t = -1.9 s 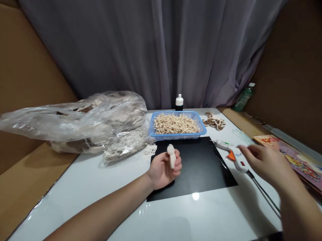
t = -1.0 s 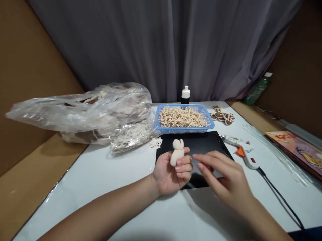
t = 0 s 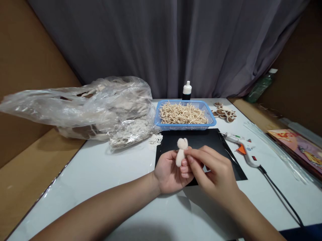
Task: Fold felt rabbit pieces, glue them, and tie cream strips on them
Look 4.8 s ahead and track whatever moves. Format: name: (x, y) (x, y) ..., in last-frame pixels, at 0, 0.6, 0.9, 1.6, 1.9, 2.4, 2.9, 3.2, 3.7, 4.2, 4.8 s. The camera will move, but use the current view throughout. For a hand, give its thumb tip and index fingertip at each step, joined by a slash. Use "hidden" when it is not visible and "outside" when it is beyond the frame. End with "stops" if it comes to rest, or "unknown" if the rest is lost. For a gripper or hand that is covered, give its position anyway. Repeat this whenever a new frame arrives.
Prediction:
brown and cream felt rabbit piece: (181, 153) (180, 153) (180, 153) (179, 154) (182, 152) (193, 155) (194, 156) (194, 155) (192, 151) (188, 147) (191, 157)
left hand: (186, 154)/(185, 157) (186, 154)/(185, 156) (187, 153)/(186, 155) (184, 153)/(187, 153) (182, 149)/(187, 158) (189, 160)/(193, 152) (190, 161)/(195, 155) (189, 160)/(197, 155) (187, 159)/(201, 156) (192, 150)/(180, 135) (192, 160)/(190, 134)
right hand: (193, 160)/(183, 154) (193, 162)/(183, 152) (193, 162)/(183, 152) (195, 158)/(187, 156) (191, 146)/(184, 141) (199, 143)/(194, 141) (199, 143)/(194, 142) (199, 142)/(193, 141) (199, 141)/(193, 141) (198, 147)/(199, 148) (201, 150)/(199, 154)

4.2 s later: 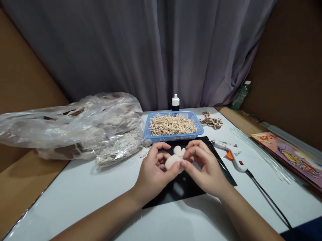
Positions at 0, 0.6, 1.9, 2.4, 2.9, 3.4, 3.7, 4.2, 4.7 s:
brown and cream felt rabbit piece: (176, 160) (179, 170) (186, 188) (183, 196) (181, 197) (182, 189) (181, 175) (177, 158) (177, 165)
left hand: (179, 162)/(168, 149) (181, 173)/(178, 146) (185, 189)/(185, 157) (187, 197)/(188, 159) (184, 198)/(189, 159) (182, 192)/(183, 153) (180, 180)/(177, 149) (174, 159)/(171, 150) (170, 172)/(178, 170)
right hand: (185, 159)/(185, 160) (189, 162)/(186, 166) (190, 174)/(189, 181) (193, 178)/(184, 176) (190, 189)/(184, 191) (189, 179)/(181, 179) (189, 167)/(183, 170) (187, 161)/(183, 158) (188, 166)/(184, 159)

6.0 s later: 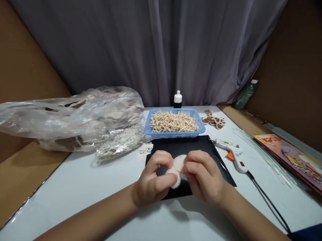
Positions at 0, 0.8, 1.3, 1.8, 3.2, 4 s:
brown and cream felt rabbit piece: (177, 170) (178, 169) (181, 169) (180, 169) (174, 158) (172, 152)
left hand: (172, 175)/(176, 183) (175, 176)/(176, 180) (177, 176)/(182, 177) (179, 177)/(180, 174) (174, 164)/(168, 156) (173, 152)/(162, 146)
right hand: (188, 171)/(182, 176) (189, 170)/(185, 173) (188, 169)/(185, 172) (191, 171)/(186, 174) (185, 162)/(180, 159) (180, 164)/(175, 159)

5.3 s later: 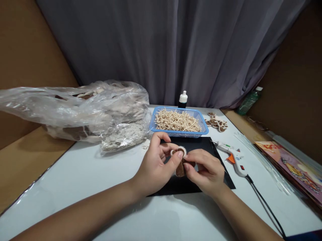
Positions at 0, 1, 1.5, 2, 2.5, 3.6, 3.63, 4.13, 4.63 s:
brown and cream felt rabbit piece: (179, 161) (180, 148) (182, 154) (179, 156) (173, 158) (166, 178) stops
white hot glue gun: (234, 156) (234, 156) (233, 156) (261, 147) (221, 164) (208, 181) stops
left hand: (182, 153)/(170, 146) (180, 150)/(177, 145) (181, 153)/(177, 148) (178, 151)/(180, 150) (174, 155)/(180, 156) (168, 174)/(174, 179) stops
right hand: (187, 164)/(183, 161) (192, 159)/(185, 143) (232, 164)/(243, 176) (234, 161)/(232, 155) (214, 175)/(210, 173) (204, 190)/(206, 197) (204, 190)/(206, 197) (204, 191)/(208, 200) (205, 192)/(211, 202)

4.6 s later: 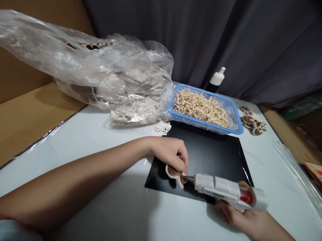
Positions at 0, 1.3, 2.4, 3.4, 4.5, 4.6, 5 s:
brown and cream felt rabbit piece: (176, 173) (175, 170) (193, 146) (193, 144) (190, 138) stops
white hot glue gun: (227, 191) (227, 196) (268, 172) hidden hidden hidden hidden
left hand: (178, 168)/(185, 177) (177, 169)/(184, 176) (196, 148)/(184, 136) (195, 147)/(195, 145) (192, 140)/(191, 140) stops
right hand: (219, 202)/(225, 216) (216, 204)/(221, 212) (258, 162)/(260, 176) (200, 103)/(194, 102) (197, 98)/(199, 93) (195, 99)/(198, 95) (193, 102)/(196, 99)

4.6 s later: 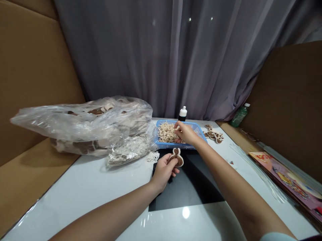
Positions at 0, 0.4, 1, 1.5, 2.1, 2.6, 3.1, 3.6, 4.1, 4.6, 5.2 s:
brown and cream felt rabbit piece: (177, 159) (177, 158) (175, 157) (179, 160) (179, 162) (177, 162) (178, 162) (178, 163) (183, 163) stops
small cream string bow: (176, 129) (176, 132) (186, 137) (181, 159) (178, 158) (177, 159) (177, 158) (177, 161) (180, 160) (181, 162) (181, 159)
left hand: (178, 159)/(178, 160) (178, 159)/(179, 160) (177, 158)/(177, 157) (182, 160)/(180, 161) (182, 161)/(180, 162) (181, 161)/(181, 162) (181, 160)/(180, 163) (182, 163)/(179, 166) (178, 163)/(175, 162) (183, 165)/(179, 162) (183, 164)/(181, 158)
right hand: (174, 131)/(176, 129) (173, 134)/(175, 131) (186, 137)/(188, 131) (186, 157)/(186, 158) (181, 157)/(184, 158) (180, 157)/(181, 152) (183, 156)/(181, 153) (179, 159)/(187, 151) (184, 158)/(194, 154) stops

